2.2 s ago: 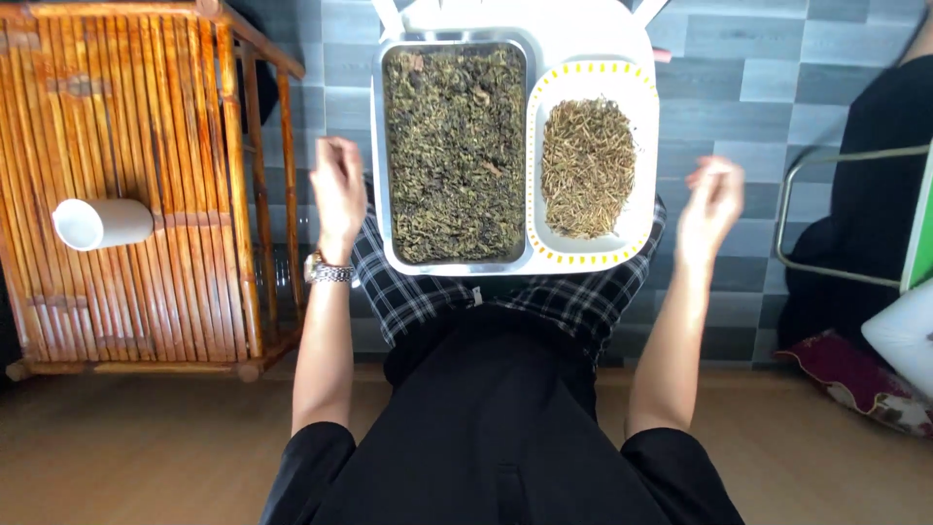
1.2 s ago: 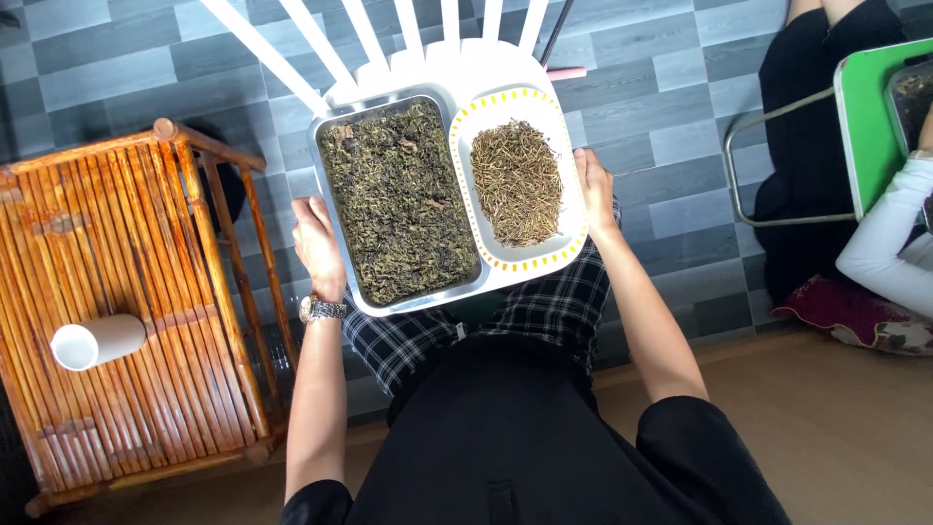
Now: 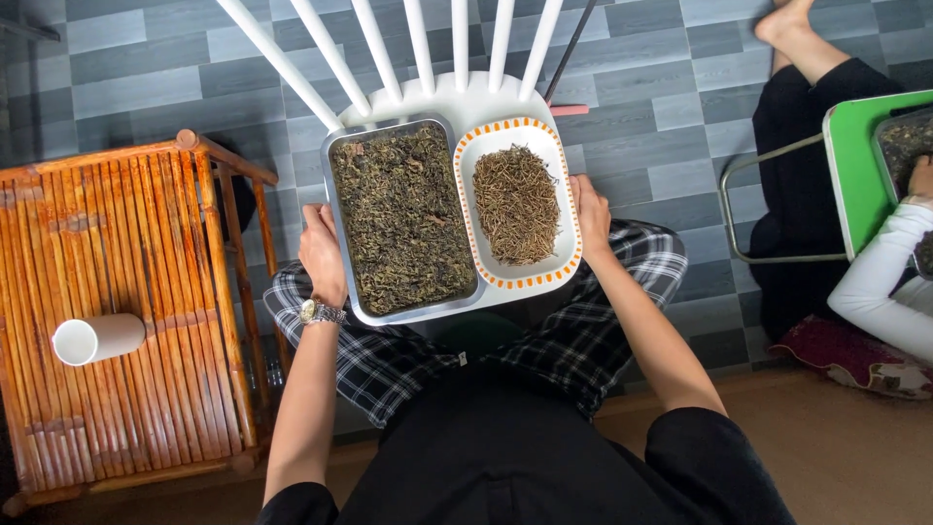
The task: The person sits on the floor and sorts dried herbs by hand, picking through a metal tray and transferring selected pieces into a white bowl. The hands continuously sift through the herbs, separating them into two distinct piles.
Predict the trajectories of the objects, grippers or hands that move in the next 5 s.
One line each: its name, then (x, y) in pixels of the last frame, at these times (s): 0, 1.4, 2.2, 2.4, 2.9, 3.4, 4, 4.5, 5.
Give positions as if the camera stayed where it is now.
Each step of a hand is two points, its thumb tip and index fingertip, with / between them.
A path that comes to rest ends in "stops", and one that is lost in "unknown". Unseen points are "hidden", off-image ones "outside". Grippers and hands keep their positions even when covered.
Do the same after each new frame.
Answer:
left hand: (325, 209)/(327, 216) (322, 219)/(322, 215) (390, 204)/(377, 180) (385, 196)/(382, 179) (391, 182)/(383, 176) (370, 167)/(372, 176) (398, 210)/(381, 181) (387, 191)/(382, 186) (378, 181)/(373, 177)
right hand: (574, 177)/(567, 193) (604, 161)/(605, 155) (506, 158)/(504, 152) (479, 165)/(479, 159) (457, 178)/(454, 162) (467, 168)/(473, 157) (477, 164)/(480, 153) (469, 171)/(474, 161) (474, 172)/(478, 160)

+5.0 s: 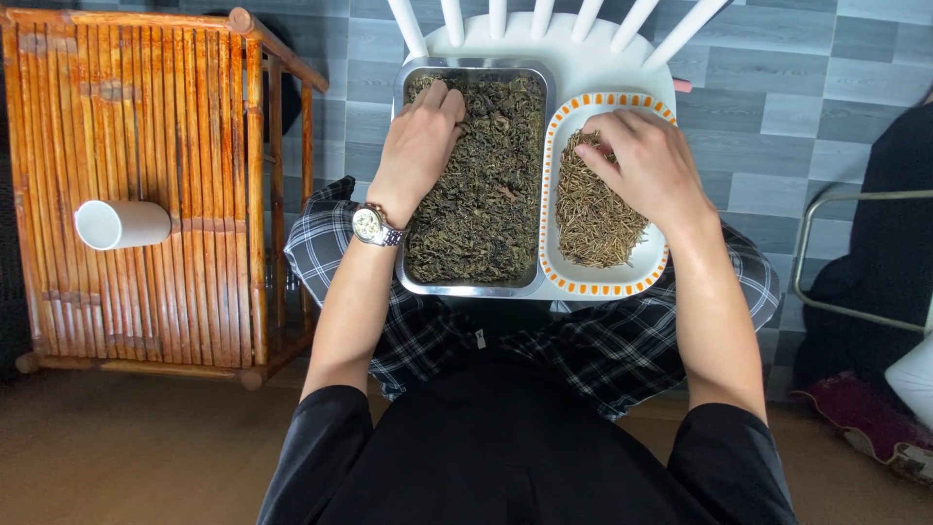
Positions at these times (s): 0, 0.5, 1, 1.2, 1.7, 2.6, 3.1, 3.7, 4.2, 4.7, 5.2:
small dried herb stem: hidden hidden hidden hidden hidden hidden hidden hidden (476, 139) (525, 135) (533, 143)
left hand: (460, 127)/(457, 122) (467, 151)/(463, 148) (467, 148)/(465, 148) (470, 156)/(467, 151) (471, 159)/(465, 157) (468, 137)/(469, 144) (469, 155)/(465, 147) (464, 140)/(466, 145) (471, 144)/(476, 149) (525, 142)/(503, 142) (542, 154)/(509, 147)
right hand: (581, 147)/(591, 134) (579, 147)/(583, 132) (578, 146)/(579, 133) (578, 147)/(580, 134) (578, 150)/(581, 136) (574, 151)/(578, 139) (575, 152)/(579, 139) (573, 157)/(585, 142) (559, 160)/(564, 147) (528, 139)/(534, 133) (536, 144)/(543, 137)

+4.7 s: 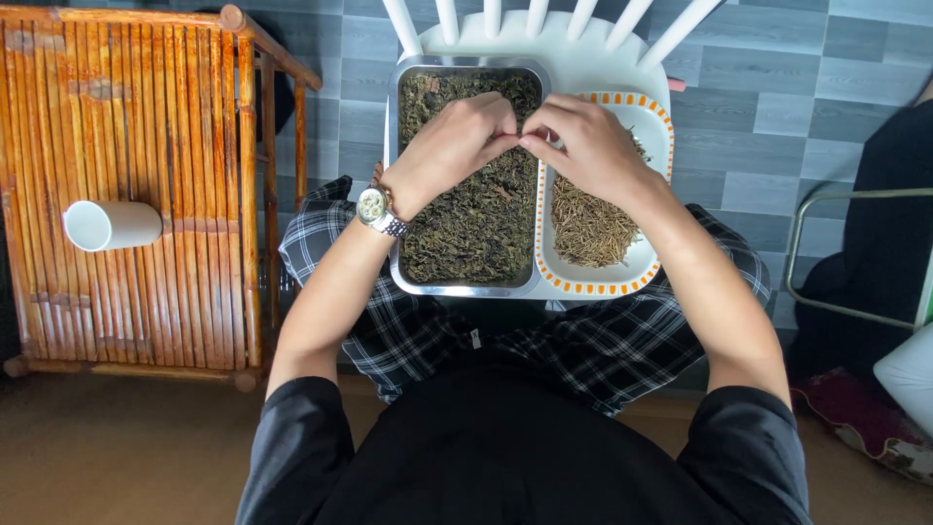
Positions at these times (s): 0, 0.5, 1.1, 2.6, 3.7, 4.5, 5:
left hand: (520, 144)/(499, 145) (537, 156)/(505, 149) (501, 166)/(500, 133) (481, 156)/(487, 129) (471, 109)/(456, 128) (459, 127)/(452, 124) (441, 129)/(450, 132)
right hand: (524, 141)/(530, 135) (532, 147)/(538, 139) (568, 142)/(589, 141) (568, 143)/(585, 132) (566, 146)/(580, 134) stops

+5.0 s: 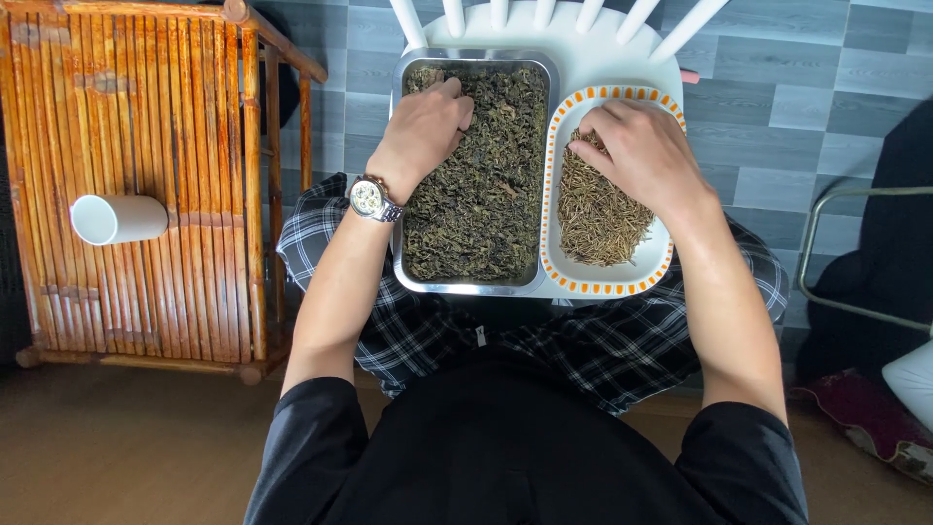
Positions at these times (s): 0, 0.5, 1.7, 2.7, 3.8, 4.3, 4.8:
left hand: (448, 125)/(457, 128) (457, 129)/(458, 132) (501, 109)/(491, 126) (454, 93)/(452, 94) (483, 107)/(472, 104) (508, 159)/(525, 116) (537, 175)/(542, 127)
right hand: (573, 146)/(591, 134) (574, 148)/(589, 136) (562, 142)/(564, 148) (588, 136)/(599, 134) stops

